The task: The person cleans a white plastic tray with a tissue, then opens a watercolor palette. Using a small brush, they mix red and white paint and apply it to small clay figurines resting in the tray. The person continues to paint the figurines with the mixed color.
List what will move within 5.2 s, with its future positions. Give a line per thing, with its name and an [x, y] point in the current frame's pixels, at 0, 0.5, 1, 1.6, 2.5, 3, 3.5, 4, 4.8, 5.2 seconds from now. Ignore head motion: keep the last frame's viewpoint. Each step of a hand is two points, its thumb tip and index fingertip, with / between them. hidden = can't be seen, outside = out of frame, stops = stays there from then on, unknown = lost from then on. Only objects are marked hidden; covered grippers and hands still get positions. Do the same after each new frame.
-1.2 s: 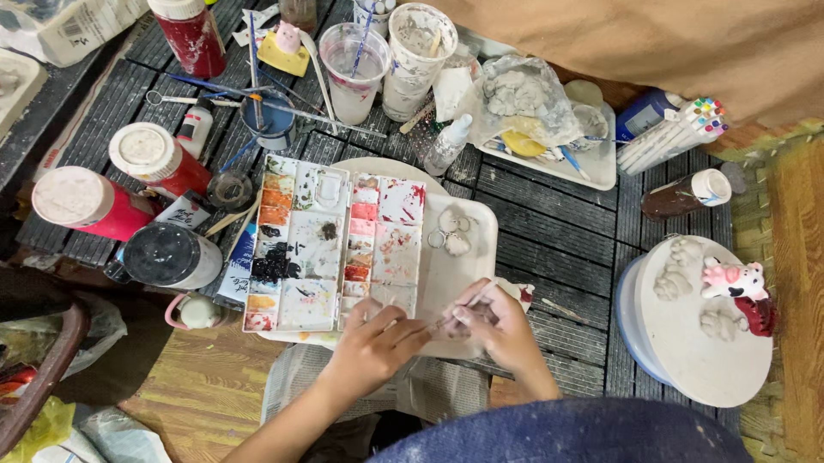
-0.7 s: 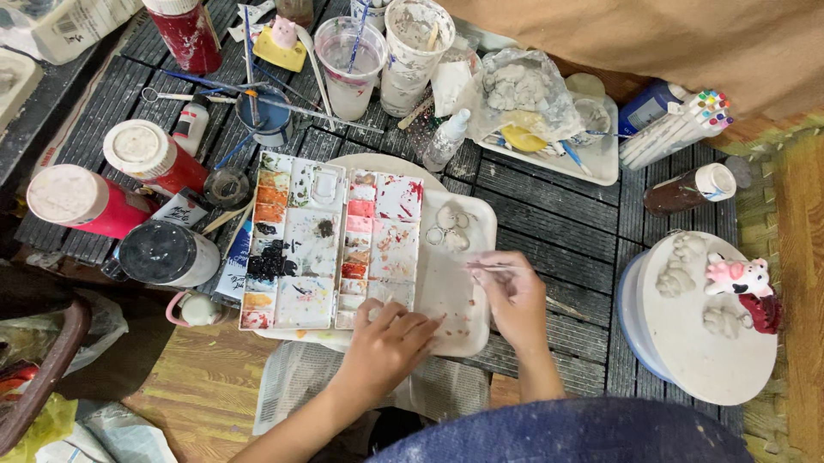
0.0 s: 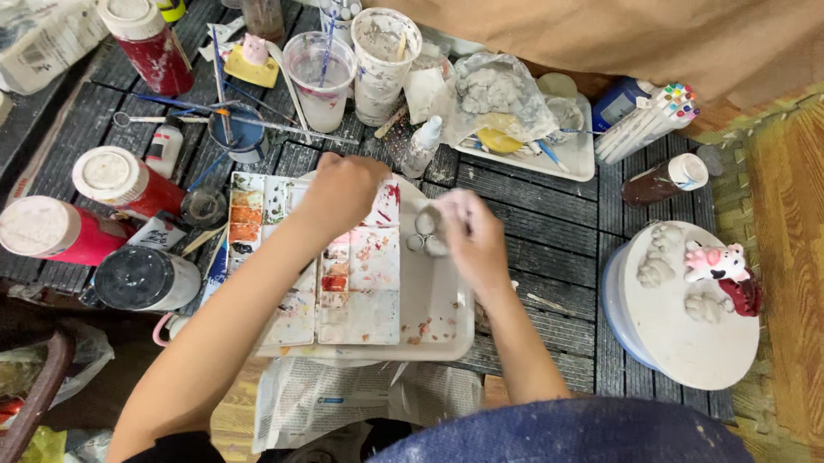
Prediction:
small thin paintbrush: [466, 219] [416, 210] [426, 212] [423, 205] [426, 226] [427, 239] [469, 277] [465, 270] [433, 302] [424, 307]
left hand: [368, 186]/[379, 182] [376, 184]/[383, 175] [386, 192]/[392, 184] [382, 190]/[384, 185] [373, 186]/[374, 179] [369, 181]/[368, 181] [357, 216]/[367, 199] [375, 326]/[373, 291] [377, 351]/[367, 328] [370, 362]/[350, 322]
right hand: [444, 208]/[439, 209] [405, 212]/[408, 189] [410, 217]/[416, 199] [405, 212]/[417, 200] [401, 202]/[408, 191] [413, 242]/[430, 241] [456, 281]/[458, 276] [462, 266]/[455, 266] [428, 306]/[433, 297] [416, 312]/[422, 301]

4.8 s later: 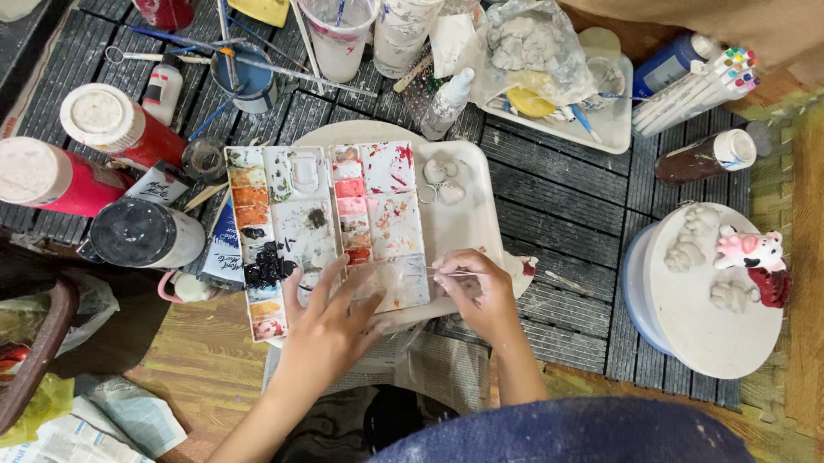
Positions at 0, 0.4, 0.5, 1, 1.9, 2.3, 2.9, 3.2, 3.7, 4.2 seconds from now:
small thin paintbrush: [444, 274] [434, 279] [429, 280] [399, 299] [393, 282] [403, 282] [395, 268] [408, 277] [392, 297] [393, 291]
left hand: [383, 322]/[374, 298] [375, 333]/[356, 291] [373, 334]/[356, 291] [371, 336]/[349, 304] [345, 331]/[349, 309] [355, 333]/[351, 309] stops
right hand: [439, 278]/[444, 270] [425, 283]/[432, 273] [419, 286]/[424, 275] [385, 294]/[391, 292] [384, 285]/[392, 282] [387, 291]/[397, 283] [384, 276]/[395, 270] [397, 282]/[410, 275] [393, 289]/[392, 290] [388, 295]/[390, 286]

